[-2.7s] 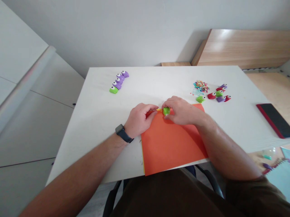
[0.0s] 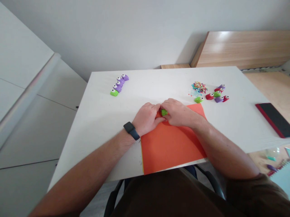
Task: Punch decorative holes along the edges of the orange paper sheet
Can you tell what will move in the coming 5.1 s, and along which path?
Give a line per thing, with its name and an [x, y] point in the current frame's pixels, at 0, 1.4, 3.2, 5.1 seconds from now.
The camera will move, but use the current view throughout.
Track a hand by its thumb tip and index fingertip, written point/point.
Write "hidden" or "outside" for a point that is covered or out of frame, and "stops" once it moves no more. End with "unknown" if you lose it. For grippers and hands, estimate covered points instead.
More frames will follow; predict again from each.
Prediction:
green monster-shaped paper punch: [164, 112] [169, 100] [182, 86] [187, 84]
left hand: [165, 118]/[162, 112] [156, 115]/[156, 109] [155, 118]/[156, 119] [154, 118]/[156, 119]
right hand: [165, 116]/[163, 114] [168, 105]/[166, 100] [186, 78]/[180, 88] [195, 76]/[188, 84]

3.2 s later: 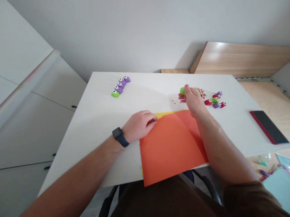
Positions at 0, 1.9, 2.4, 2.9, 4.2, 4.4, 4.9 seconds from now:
green monster-shaped paper punch: [183, 91] [188, 90] [191, 89] [195, 88] [168, 100] [165, 103] [164, 107]
orange paper sheet: [172, 145] [171, 145] [169, 144] [169, 143] [167, 139] stops
left hand: [156, 121]/[157, 123] [155, 121]/[156, 122] [155, 120]/[156, 122] [155, 120]/[156, 122] [149, 114]/[151, 115] stops
right hand: [187, 84]/[181, 93] [195, 82]/[189, 89] unknown

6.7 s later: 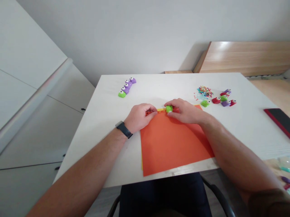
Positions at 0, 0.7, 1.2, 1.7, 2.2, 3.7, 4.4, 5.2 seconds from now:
green monster-shaped paper punch: [169, 109] [169, 110] [169, 108] [170, 109] [170, 107] [219, 111] stops
green monster-shaped paper punch: [205, 104] [205, 104] [205, 104] [205, 104] [205, 104] [205, 104] [212, 106] [215, 105]
right hand: [169, 114]/[165, 107] [169, 114]/[165, 107] [169, 115]/[165, 107] [169, 115]/[164, 108] [171, 112]/[166, 105] [216, 112]/[220, 103] [213, 105]/[215, 103] [220, 103]/[224, 99]

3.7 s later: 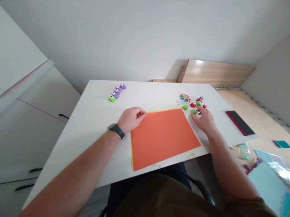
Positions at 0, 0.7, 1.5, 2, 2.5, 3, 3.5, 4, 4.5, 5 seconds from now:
green monster-shaped paper punch: [185, 107] [190, 109] stops
purple monster-shaped paper punch: [123, 86] [123, 86] [123, 86] [123, 86] [124, 86] [142, 93] [159, 103] [157, 109] [157, 113] [156, 114]
right hand: [193, 114]/[196, 107] [191, 109]/[193, 107] [195, 106]/[197, 104] [152, 91]/[152, 86] [123, 88]/[123, 86] [143, 98]/[140, 89] [161, 104]/[156, 101] [158, 113]/[153, 106] [158, 117]/[153, 110] [158, 118]/[152, 112]

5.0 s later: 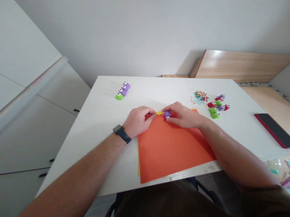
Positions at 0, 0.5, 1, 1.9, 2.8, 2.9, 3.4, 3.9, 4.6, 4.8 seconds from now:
right hand: [169, 120]/[162, 113] [168, 120]/[164, 115] [168, 121]/[164, 115] [168, 120]/[165, 116] [167, 120]/[164, 115] [167, 120]/[164, 115] [172, 118]/[167, 113] [173, 118]/[168, 115] stops

